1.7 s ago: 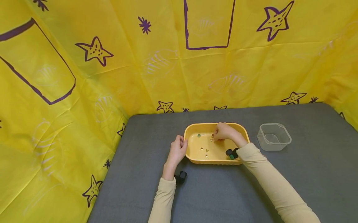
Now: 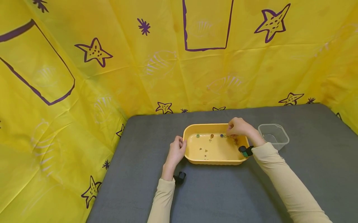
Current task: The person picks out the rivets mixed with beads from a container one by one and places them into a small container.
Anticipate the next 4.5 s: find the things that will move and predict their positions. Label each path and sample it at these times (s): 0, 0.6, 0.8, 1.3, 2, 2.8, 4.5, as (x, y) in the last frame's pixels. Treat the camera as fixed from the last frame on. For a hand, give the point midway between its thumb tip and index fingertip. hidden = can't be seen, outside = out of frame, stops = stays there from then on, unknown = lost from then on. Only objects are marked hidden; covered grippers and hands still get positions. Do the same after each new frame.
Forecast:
small metal rivet: (227, 134) (232, 132) (234, 131) (237, 130) (243, 129) (250, 129) (262, 130)
right hand: (228, 135) (233, 132) (234, 132) (237, 130) (243, 130) (252, 130) (264, 132)

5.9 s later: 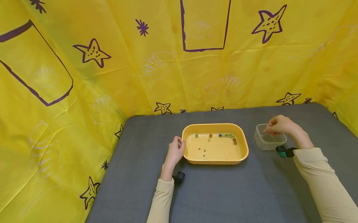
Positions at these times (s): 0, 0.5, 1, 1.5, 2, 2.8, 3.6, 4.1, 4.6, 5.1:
right hand: (266, 133) (267, 133) (265, 133) (261, 131) (251, 130) (240, 129) (235, 129) (231, 130) (224, 132) (220, 134)

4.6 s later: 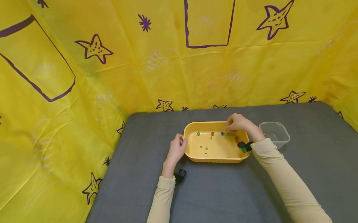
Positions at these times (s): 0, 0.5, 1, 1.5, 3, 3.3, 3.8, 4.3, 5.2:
right hand: (227, 130) (223, 132) (218, 134) (215, 135) (210, 139) stops

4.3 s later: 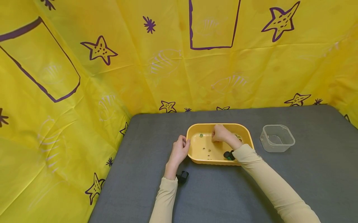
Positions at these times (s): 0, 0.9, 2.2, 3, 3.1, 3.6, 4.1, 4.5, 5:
small metal rivet: (213, 141) (213, 141) (213, 141) (213, 140) (213, 139) (215, 138) (219, 136) (222, 135) (227, 134)
right hand: (213, 141) (212, 141) (214, 140) (216, 138) (216, 138) (216, 139) (221, 136) (223, 135) (228, 134)

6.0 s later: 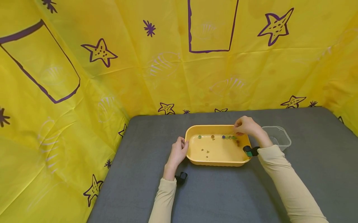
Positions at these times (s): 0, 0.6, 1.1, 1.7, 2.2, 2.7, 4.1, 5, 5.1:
small metal rivet: (234, 131) (240, 130) (245, 130) (250, 130) (256, 129) (262, 130) (271, 132) (266, 141) (266, 141)
right hand: (234, 132) (239, 130) (245, 130) (251, 130) (256, 130) (262, 132) (271, 133) stops

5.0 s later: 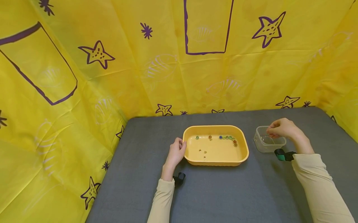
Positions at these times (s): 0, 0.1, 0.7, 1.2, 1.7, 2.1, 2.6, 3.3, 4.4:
right hand: (267, 133) (267, 133) (264, 132) (258, 131) (249, 130) (242, 131) (237, 132) (228, 135) (217, 137)

